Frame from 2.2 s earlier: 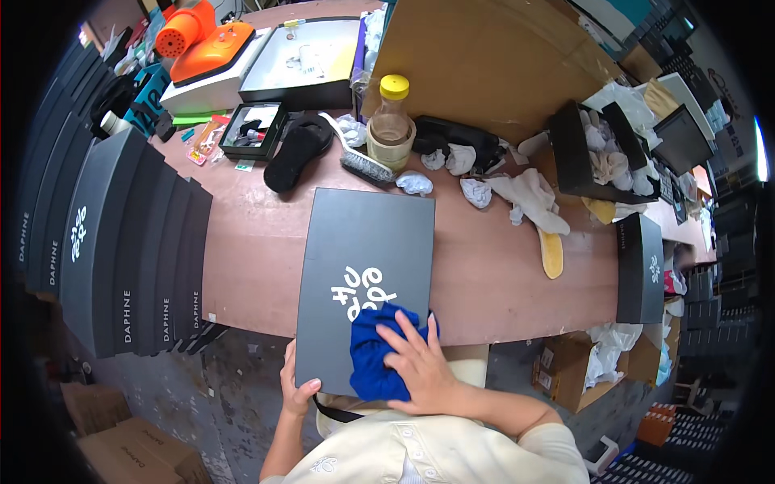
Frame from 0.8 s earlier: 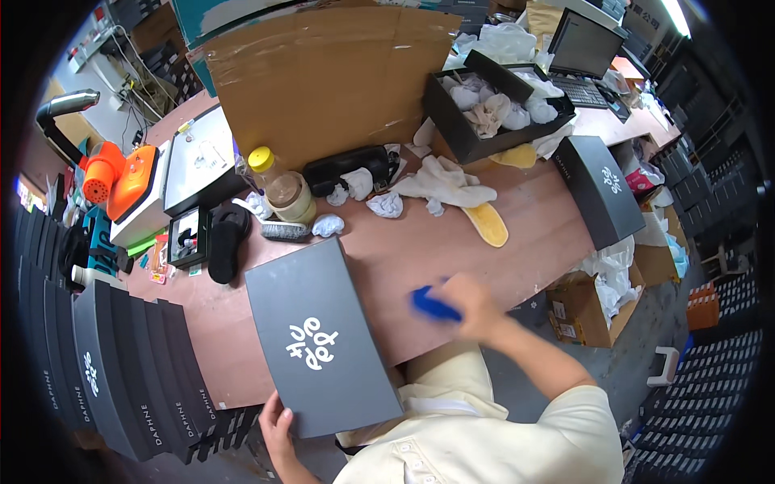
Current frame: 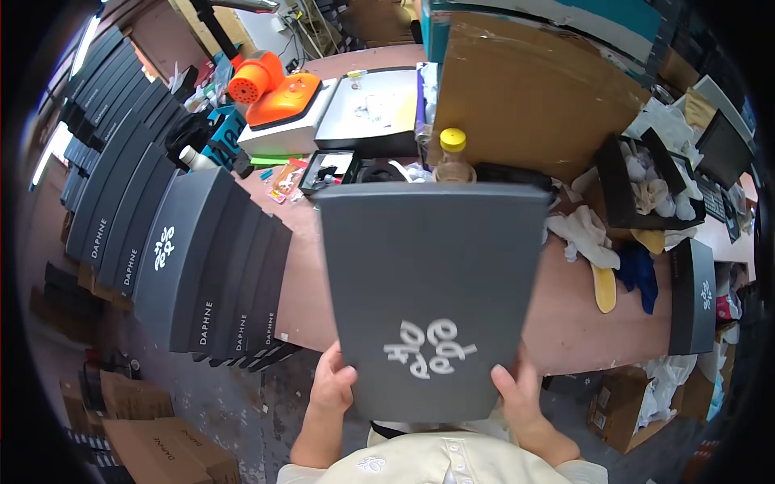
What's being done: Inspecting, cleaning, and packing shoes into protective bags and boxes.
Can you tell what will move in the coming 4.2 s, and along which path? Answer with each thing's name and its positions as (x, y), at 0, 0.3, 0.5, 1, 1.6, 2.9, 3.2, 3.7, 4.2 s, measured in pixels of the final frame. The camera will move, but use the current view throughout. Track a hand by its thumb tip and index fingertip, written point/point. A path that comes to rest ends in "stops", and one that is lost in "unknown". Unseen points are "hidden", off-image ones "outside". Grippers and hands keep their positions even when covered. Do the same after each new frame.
dark grey shoebox lid: (430, 302) (317, 318) (275, 299) stops
white paper slip: hidden (431, 339) (431, 339) (441, 353) (385, 320) hidden hidden hidden hidden
white protective shoe bag: hidden (455, 296) (455, 296) (451, 306) (533, 238) (465, 329) (483, 332) (481, 336) (543, 293)
left hand: (353, 369)/(358, 331) (277, 421)/(237, 364) (292, 368)/(256, 365) (443, 358)/(450, 324) (388, 305)/(390, 260) (356, 271)/(396, 245) (364, 282)/(400, 257) (383, 286)/(424, 269) (440, 229)/(460, 255)
right hand: (493, 370)/(496, 331) (304, 330)/(325, 322) (288, 352)/(294, 335) (427, 287)/(442, 250) (548, 237)/(592, 174) (531, 381)/(525, 355) (542, 375)/(532, 365) (522, 403)/(510, 388) (633, 337)/(617, 331)

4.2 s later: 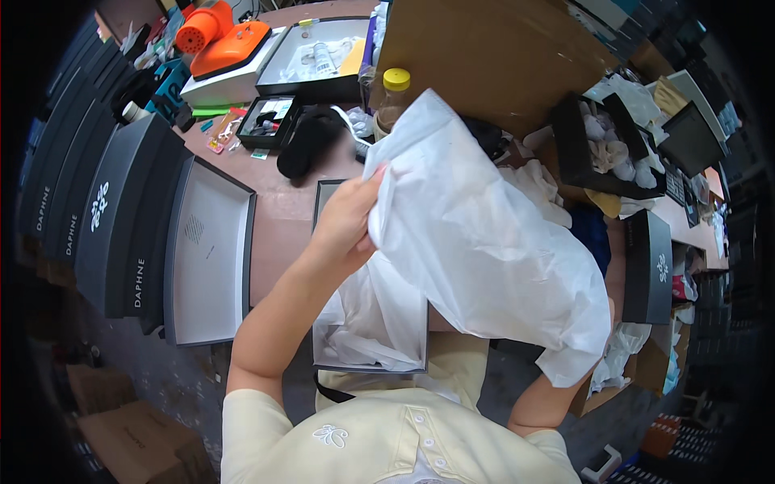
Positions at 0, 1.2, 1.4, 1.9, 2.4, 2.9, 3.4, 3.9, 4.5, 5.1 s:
shoebox base: (369, 281) (369, 281) (369, 281) (325, 263) (291, 240) stops
white protective shoe bag: (490, 236) (240, 227) (237, 242) (316, 247) (301, 262) (281, 282) stops
white protective shoe bag: (369, 315) (362, 276) (382, 293) (532, 231) (347, 207) (379, 255) (380, 300) (396, 262) (92, 239) (265, 224)
beige high-heeled shoe: hidden hidden hidden hidden hidden hidden hidden hidden (460, 280) (398, 255)
crumpled white paper wad: hidden hidden hidden hidden hidden hidden hidden hidden (431, 244) (392, 225)
left hand: (376, 165)/(397, 193) (158, 259)/(167, 235) (178, 281)/(180, 249) (307, 281)/(303, 270) (227, 219)/(254, 187) (254, 232)/(289, 203) (242, 286)/(285, 252) (301, 282)/(303, 258) (100, 298)/(97, 247) (335, 336)/(304, 273)
right hand: (591, 294)/(573, 287) (364, 313)/(363, 263) (411, 308)/(396, 277) (529, 297)/(555, 242) (337, 289)/(322, 252) (477, 364)/(493, 362) (427, 321)/(433, 275) (445, 333)/(440, 281) (488, 365)/(497, 310) (432, 286)/(448, 248)

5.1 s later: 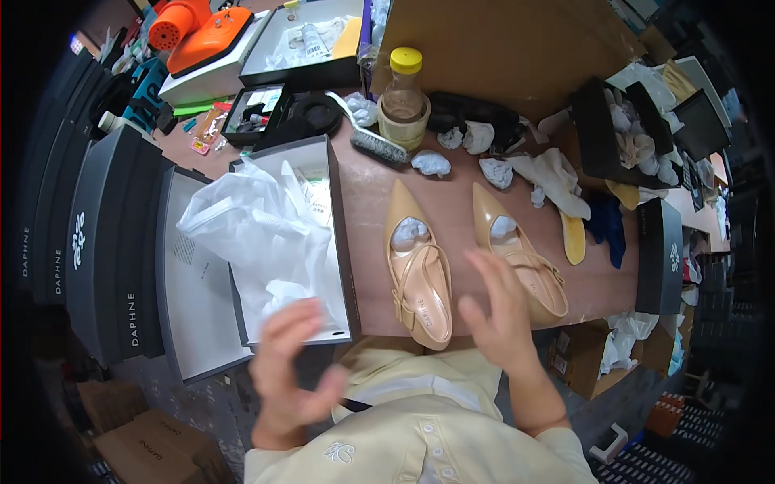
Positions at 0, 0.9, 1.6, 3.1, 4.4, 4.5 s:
crumpled white paper wad: (409, 232) (410, 232) (436, 261) (460, 160) stops
left hand: (356, 368)/(314, 304) (450, 329)/(447, 291) (457, 332)/(454, 295) (458, 347)/(457, 334) (528, 327)/(535, 284) (528, 330)/(537, 288)
right hand: (458, 301)/(474, 256) (424, 248)/(436, 239) (453, 266)/(472, 258) (370, 259)/(402, 246) (506, 238)/(506, 226) (509, 244)/(509, 230)

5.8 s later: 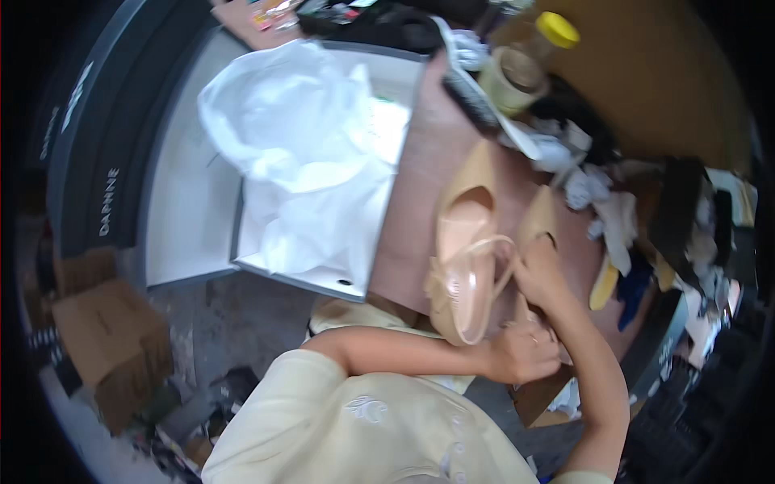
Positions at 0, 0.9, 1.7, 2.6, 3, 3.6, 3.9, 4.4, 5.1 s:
beige high-heeled shoe: (538, 248) (548, 252) (564, 367) (537, 406) (554, 392) (529, 413) (526, 413) (543, 301) (515, 303)
beige high-heeled shoe: (466, 248) (466, 248) (466, 248) (466, 248) (473, 242) (449, 267) (448, 287) (475, 319) (452, 307)
left hand: (542, 368)/(552, 360) (554, 357)/(555, 349) (418, 357)/(414, 330) (436, 359)/(430, 329) (458, 249)/(443, 215) (433, 298)/(424, 239) (411, 319)/(422, 263) (445, 325)/(486, 343) (430, 321)/(457, 360)
right hand: (498, 249)/(518, 256) (547, 272)/(545, 274) (583, 428)/(608, 370) (584, 480)/(597, 419) (591, 465)/(605, 411) (564, 481)/(593, 417) (564, 472)/(590, 409) (534, 371)/(510, 341) (519, 365)/(485, 351)

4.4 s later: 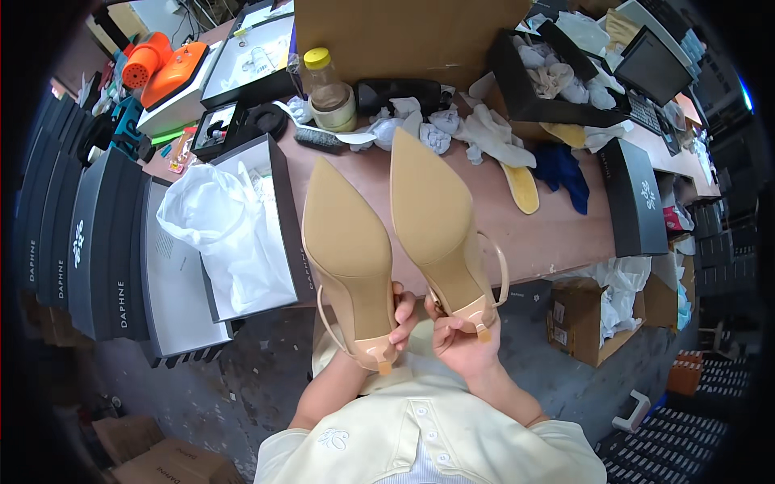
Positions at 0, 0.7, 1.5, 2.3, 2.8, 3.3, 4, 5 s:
beige high-heeled shoe: (442, 230) (428, 250) (436, 239) (478, 235) (477, 223) (456, 222) (450, 249) (471, 223)
beige high-heeled shoe: (351, 260) (344, 265) (367, 257) (358, 253) (370, 243) (360, 250) (356, 237) (380, 229)
left hand: (361, 289)/(398, 283) (356, 296)/(393, 313) (367, 277)/(401, 269) (346, 281)/(390, 277) (383, 298)/(347, 252) (372, 324)/(336, 273) (377, 294)/(340, 253) (384, 277)/(358, 253)
right hand: (489, 292)/(445, 280) (479, 298)/(429, 300) (481, 286)/(436, 281) (504, 295)/(498, 269) (474, 308)/(509, 277) (443, 324)/(491, 305) (458, 309)/(444, 290) (472, 287)/(507, 255)

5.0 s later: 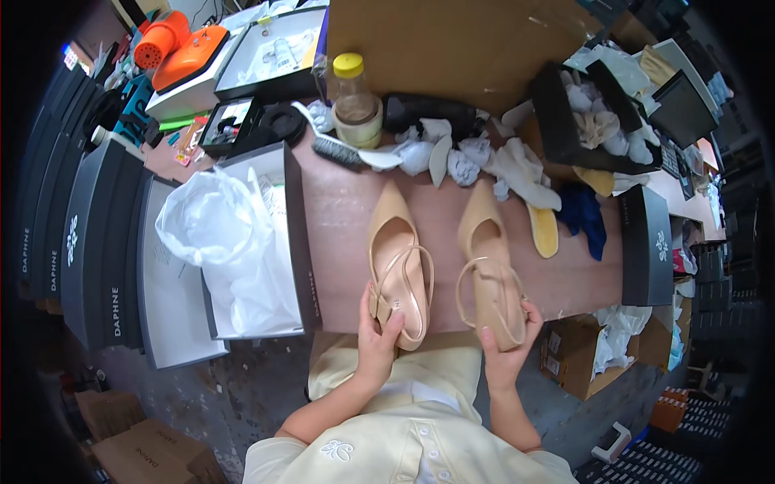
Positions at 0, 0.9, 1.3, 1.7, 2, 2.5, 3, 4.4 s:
beige high-heeled shoe: (398, 266) (422, 227) (422, 227) (422, 227) (422, 227) (422, 227) (422, 227) (396, 241)
crumpled white paper wad: (475, 150) (475, 150) (475, 150) (475, 150) (475, 150) (475, 150) (475, 150) (384, 242)
crumpled white paper wad: (413, 155) (413, 155) (413, 155) (413, 155) (427, 175) (480, 228) stops
white toe insert: (380, 159) (397, 212) (388, 253) (391, 246) (393, 244) (403, 241) (391, 239) hidden
white toe insert: (440, 161) (477, 222) (465, 244) (463, 245) (470, 248) hidden hidden hidden
left hand: (396, 313)/(370, 281) (368, 239)/(395, 216) (360, 285)/(382, 261) (361, 267)/(377, 241) (369, 261)/(389, 236) (444, 252)/(423, 236) (485, 336)/(485, 294) (421, 336)/(421, 312)
right hand: (482, 331)/(521, 301) (499, 259)/(494, 232) (471, 272)/(463, 252) (469, 257)/(468, 235) (425, 206)/(421, 177) (470, 258)/(476, 234) (474, 260)/(474, 236) (399, 253)/(396, 241)

